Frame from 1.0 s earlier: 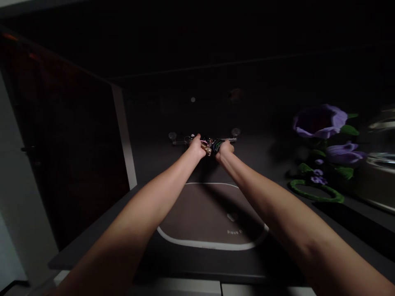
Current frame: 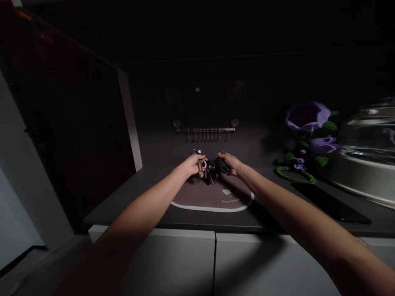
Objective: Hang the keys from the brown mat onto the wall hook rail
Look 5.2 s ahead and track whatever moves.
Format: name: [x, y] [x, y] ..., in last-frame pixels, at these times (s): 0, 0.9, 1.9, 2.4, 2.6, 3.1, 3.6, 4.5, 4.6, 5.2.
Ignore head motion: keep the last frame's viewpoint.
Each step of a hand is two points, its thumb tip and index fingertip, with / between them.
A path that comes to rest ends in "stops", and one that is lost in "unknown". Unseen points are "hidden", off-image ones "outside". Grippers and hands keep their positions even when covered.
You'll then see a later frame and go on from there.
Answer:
keys with pink loop strap: [204, 164] [176, 182] [176, 182] [176, 182] [176, 182] [183, 180] [184, 173] [188, 168] [188, 167] [190, 176]
keys with brown strap: [201, 170] hidden hidden [185, 180] stops
large black key fob: [223, 166] [230, 179] stops
left hand: [206, 157]/[204, 156] [192, 164]/[191, 164] [176, 163]/[177, 183] [181, 154]/[181, 156] [182, 166]/[183, 169] [184, 173]/[181, 177] [182, 164]/[182, 165] [183, 161]/[184, 162] [182, 161]/[183, 162] [187, 163]/[189, 160]
right hand: [218, 154]/[220, 155] [204, 175]/[200, 174] [213, 164]/[214, 186] unknown

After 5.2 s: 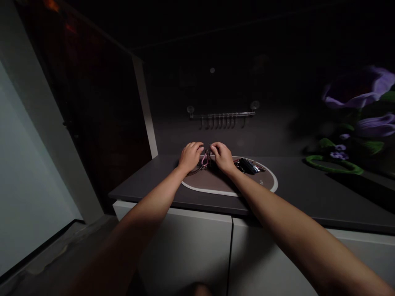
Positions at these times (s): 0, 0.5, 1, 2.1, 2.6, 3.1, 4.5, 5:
keys with pink loop strap: [206, 159] [203, 157] [201, 155] hidden [200, 135] stops
left hand: [202, 148]/[204, 146] [202, 147]/[203, 150] [201, 146]/[202, 149] [188, 144]/[191, 148] [190, 144]/[192, 149] [195, 150]/[197, 152] [201, 162]/[204, 162] [202, 155]/[203, 154]

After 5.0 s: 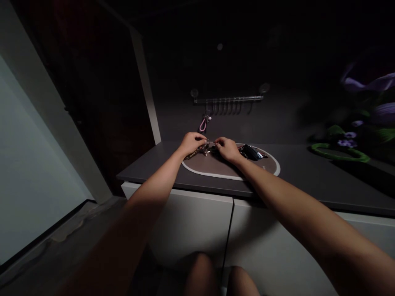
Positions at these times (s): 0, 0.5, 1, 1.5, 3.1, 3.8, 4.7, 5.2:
keys with brown strap: [200, 150] [197, 148] [202, 149] [205, 148] [206, 120] [210, 121] stops
left hand: [206, 141]/[207, 140] [206, 134]/[205, 133] [208, 135]/[206, 135] [210, 135]/[207, 136] [199, 131]/[199, 135] [197, 131]/[198, 134] [200, 138]/[201, 138] [202, 144]/[204, 143]
right hand: [217, 144]/[213, 143] [214, 139]/[210, 138] [210, 139]/[208, 135] [213, 137]/[212, 139] [214, 108]/[213, 110] [215, 113]/[214, 114] [215, 121]/[215, 119] [215, 139]/[214, 137]

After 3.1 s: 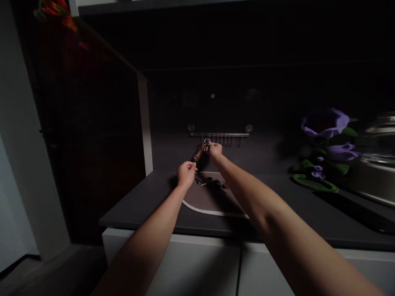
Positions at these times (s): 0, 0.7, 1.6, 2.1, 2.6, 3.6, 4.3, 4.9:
small dark key on ring: hidden hidden hidden [204, 180] [204, 180] [204, 177] [206, 177] [214, 168]
left hand: [196, 163]/[196, 167] [194, 162]/[194, 166] [196, 169]/[197, 170] [198, 175]/[199, 175] [199, 180]/[198, 181] [204, 173]/[203, 172] [206, 172]/[205, 171] [208, 172]/[206, 172]
right hand: [208, 141]/[207, 143] [209, 145]/[208, 146] [209, 153]/[209, 151] [211, 171]/[210, 168] [208, 178]/[204, 177] [207, 176]/[204, 174] [208, 172]/[207, 174] [216, 165]/[215, 166]

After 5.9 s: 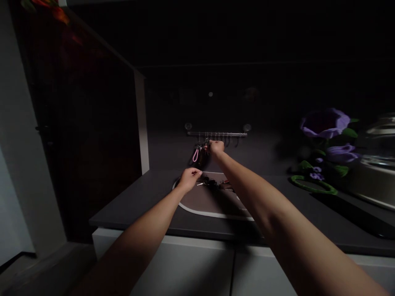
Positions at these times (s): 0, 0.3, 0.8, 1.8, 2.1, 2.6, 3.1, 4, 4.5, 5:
silver keys on ring: [202, 183] [202, 183] [202, 183] [202, 183] [202, 183] [206, 184] [206, 182] [204, 177] [205, 179] [209, 176]
left hand: [201, 172]/[202, 173] [201, 172]/[202, 173] [200, 171]/[200, 172] [201, 171]/[203, 171] [202, 177]/[203, 177] [205, 182]/[202, 183] [203, 177]/[202, 178] [200, 168]/[201, 170] [202, 168]/[202, 170] [204, 168]/[203, 170]
right hand: [210, 140]/[207, 141] [209, 142]/[207, 143] [208, 145]/[208, 145] [211, 165]/[210, 163] [213, 176]/[210, 174] [212, 179]/[209, 177] [212, 179]/[208, 177] [206, 174]/[204, 174] [207, 172]/[207, 174] [211, 169]/[211, 171]

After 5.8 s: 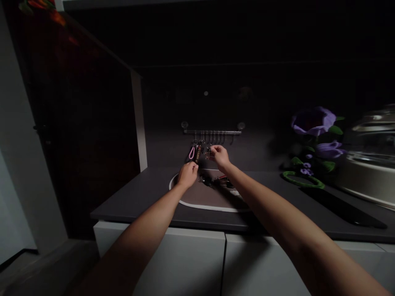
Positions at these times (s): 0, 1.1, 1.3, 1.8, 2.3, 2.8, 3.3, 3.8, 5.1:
left hand: [197, 166]/[198, 169] [196, 166]/[197, 169] [196, 166]/[197, 169] [196, 166]/[197, 169] [197, 172]/[199, 173] [199, 175]/[199, 174] [203, 172]/[201, 175] [202, 172]/[202, 173] [207, 165]/[207, 164]
right hand: [210, 147]/[212, 148] [206, 142]/[205, 141] [208, 145]/[207, 143] [209, 151]/[210, 148] [210, 163]/[208, 161] [211, 174]/[208, 173] [211, 176]/[207, 175] [210, 176]/[206, 175] [209, 165]/[209, 167]

